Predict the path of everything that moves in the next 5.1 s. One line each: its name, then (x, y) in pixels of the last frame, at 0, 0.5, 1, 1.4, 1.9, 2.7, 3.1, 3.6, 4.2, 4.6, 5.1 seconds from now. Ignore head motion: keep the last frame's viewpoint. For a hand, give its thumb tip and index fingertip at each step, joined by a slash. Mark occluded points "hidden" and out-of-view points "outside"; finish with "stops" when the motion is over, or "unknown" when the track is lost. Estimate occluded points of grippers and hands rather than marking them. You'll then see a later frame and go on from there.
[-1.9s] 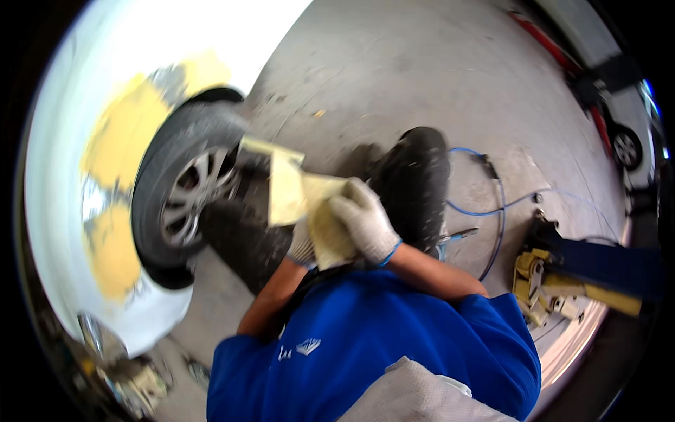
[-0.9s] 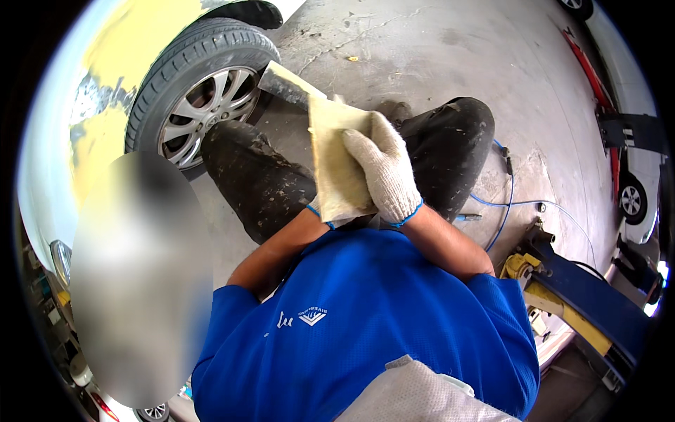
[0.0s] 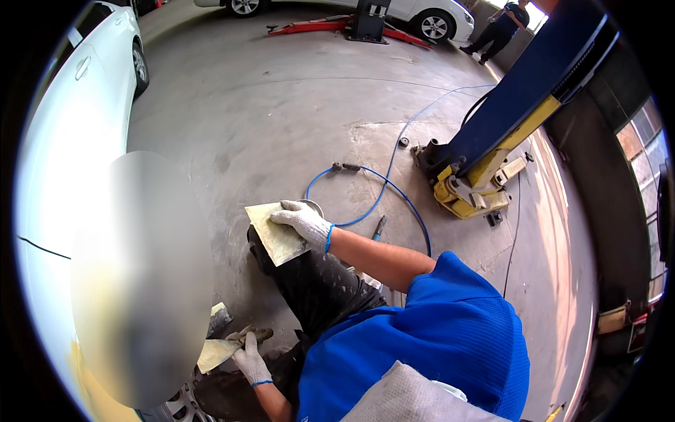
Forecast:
putty knife with triangular blade: (218, 352) (216, 346) (217, 343) (243, 335) (240, 341) (243, 352) (232, 355) (259, 354) (123, 265) (225, 323) (251, 319)
flat rectangular filler spreader: (276, 232) (276, 232) (274, 232) (275, 232) (275, 232) (279, 231) (283, 228) (291, 217) (289, 211) (287, 214) (282, 223)
left hand: (251, 335)/(241, 333) (253, 330)/(243, 329) (254, 328)/(245, 327) (271, 348)/(258, 344) (271, 358)/(259, 355) (271, 366)/(262, 362) (265, 369)/(259, 369) (267, 365)/(262, 366) (167, 297)/(169, 283) (244, 330)/(244, 327) (264, 334)/(258, 330)
right hand: (271, 215)/(268, 215) (272, 215)/(269, 216) (270, 215)/(268, 216) (271, 214)/(268, 215) (270, 215)/(268, 215) (273, 213)/(270, 214) (276, 212)/(273, 211) (288, 204)/(283, 205) (283, 199)/(278, 201) (289, 201)/(286, 202) (280, 205)/(277, 206)

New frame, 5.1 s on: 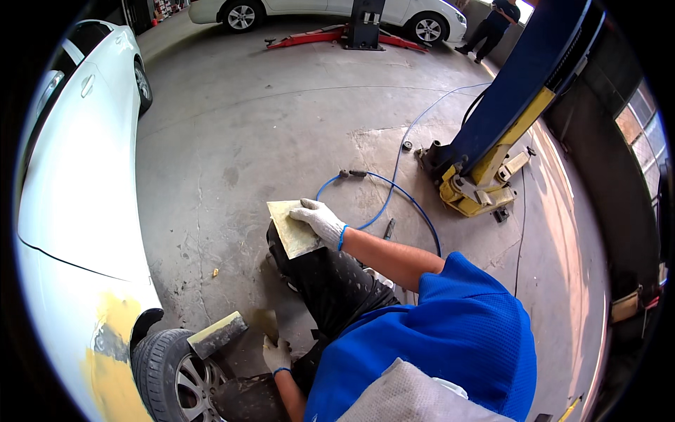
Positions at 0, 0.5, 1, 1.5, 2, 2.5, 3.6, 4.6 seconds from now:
putty knife with triangular blade: (267, 325) (280, 325) (219, 281) (201, 144) (269, 275) (300, 318) (299, 318) (243, 341)
flat rectangular filler spreader: (294, 228) (295, 228) (302, 226) (303, 223) (298, 228) (295, 229) (297, 227) (262, 314)
left hand: (280, 339)/(274, 336) (290, 339)/(285, 336) (241, 307)/(231, 295) (192, 211)/(169, 199) (273, 318)/(265, 308) (308, 334)/(299, 334) (306, 334)/(298, 333) (258, 351)/(273, 355)
right hand: (292, 211)/(289, 212) (292, 211)/(290, 212) (298, 209)/(299, 204) (303, 208)/(300, 210) (294, 211)/(291, 209) (292, 211)/(291, 213) (294, 210)/(296, 207) (260, 306)/(248, 305)

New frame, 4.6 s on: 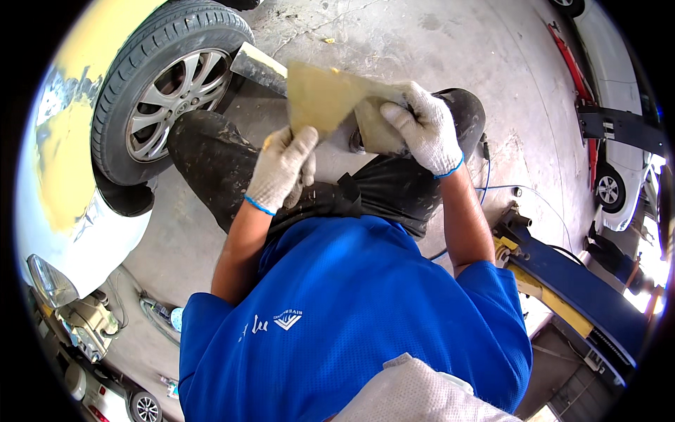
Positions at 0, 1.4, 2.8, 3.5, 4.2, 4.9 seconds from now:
putty knife with triangular blade: (316, 103) (306, 133) (328, 146) (321, 145) stops
flat rectangular filler spreader: (378, 116) (335, 105) (368, 115) (360, 127) (354, 129) (352, 124)
left hand: (315, 129)/(314, 148) (298, 163)/(298, 174) (330, 169)/(325, 178) (323, 167)/(320, 178) stops
right hand: (390, 109)/(381, 93) (346, 114)/(355, 99) (375, 126)/(375, 118) (369, 139)/(372, 130) (361, 143)/(363, 134) (361, 136)/(361, 126)

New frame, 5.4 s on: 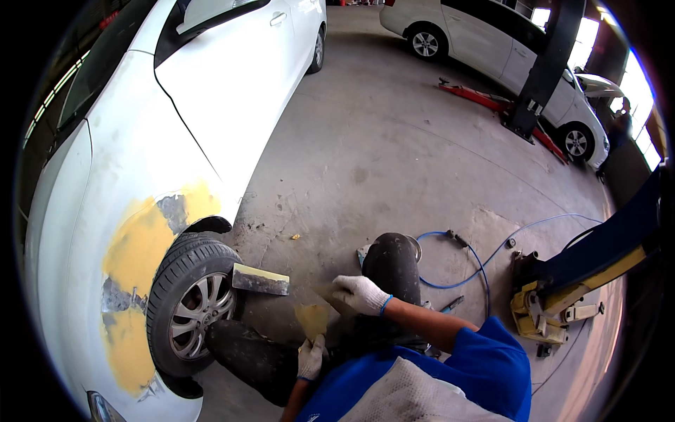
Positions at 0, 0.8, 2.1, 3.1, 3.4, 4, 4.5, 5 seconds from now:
putty knife with triangular blade: (313, 321) (318, 320) (323, 315) (313, 308) (256, 292) (303, 303) (311, 316) (330, 322)
flat rectangular filler spreader: (331, 294) (324, 296) (345, 294) (323, 275) (327, 301) (334, 270) (321, 292) (327, 299)
left hand: (322, 334)/(324, 343) (324, 333)/(330, 343) (331, 328)/(331, 331) (321, 324)/(321, 331) (271, 307)/(281, 320) (309, 322)/(312, 324) (317, 332)/(321, 340) (335, 339)/(338, 346)
right hand: (337, 293)/(336, 288) (331, 297)/(328, 292) (348, 293)/(343, 290) (328, 278)/(330, 269) (333, 296)/(330, 290) (338, 269)/(335, 261) (335, 300)/(332, 294) (337, 301)/(335, 297)

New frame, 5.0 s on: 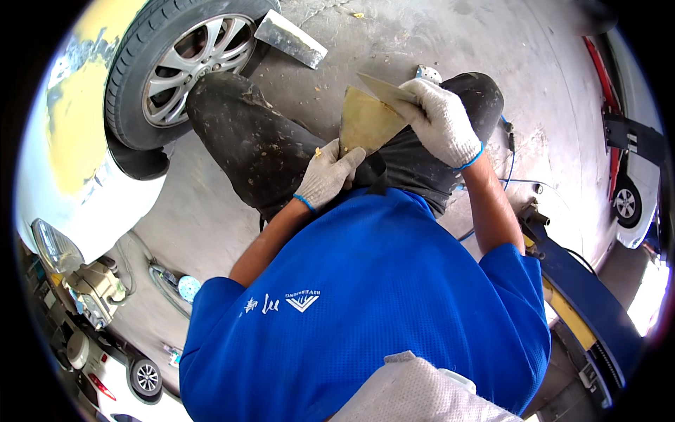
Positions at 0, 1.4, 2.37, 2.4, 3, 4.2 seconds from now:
putty knife with triangular blade: (367, 124) (347, 111) (362, 107) (357, 105) (373, 122) (336, 103)
flat rectangular filler spreader: (390, 95) (398, 96) (412, 116) (412, 114) (408, 75) (392, 104)
left hand: (361, 150)/(358, 160) (348, 138)/(344, 147) (362, 135)/(359, 136) (359, 132)/(357, 135) (353, 132)/(352, 154) (330, 121)/(338, 149)
right hand: (403, 104)/(403, 98) (409, 107)/(408, 98) (414, 91)/(408, 83) (414, 94)/(407, 86) (413, 62)/(403, 43) (395, 88)/(383, 74)

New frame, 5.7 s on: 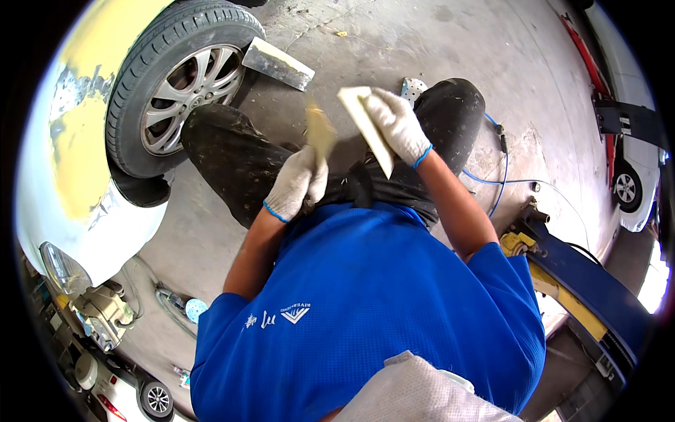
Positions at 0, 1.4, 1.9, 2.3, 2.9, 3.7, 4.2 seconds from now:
putty knife with triangular blade: (320, 134) (401, 143) (397, 117) (382, 91) (337, 104) (277, 86) (285, 85)
flat rectangular filler spreader: (366, 129) (403, 78) (410, 72) (411, 139) (400, 72) (393, 98) (329, 105)
left hand: (313, 142)/(321, 175) (387, 164)/(384, 174) (383, 138)/(387, 157) (370, 114)/(373, 135) (333, 127)/(330, 140) (288, 111)/(265, 77) (326, 122)/(323, 134)
right hand: (362, 100)/(355, 100) (388, 85)/(373, 73) (401, 68)/(381, 64) (398, 80)/(389, 71) (416, 55)/(415, 48) (405, 76)/(404, 75) (415, 69)/(397, 59)

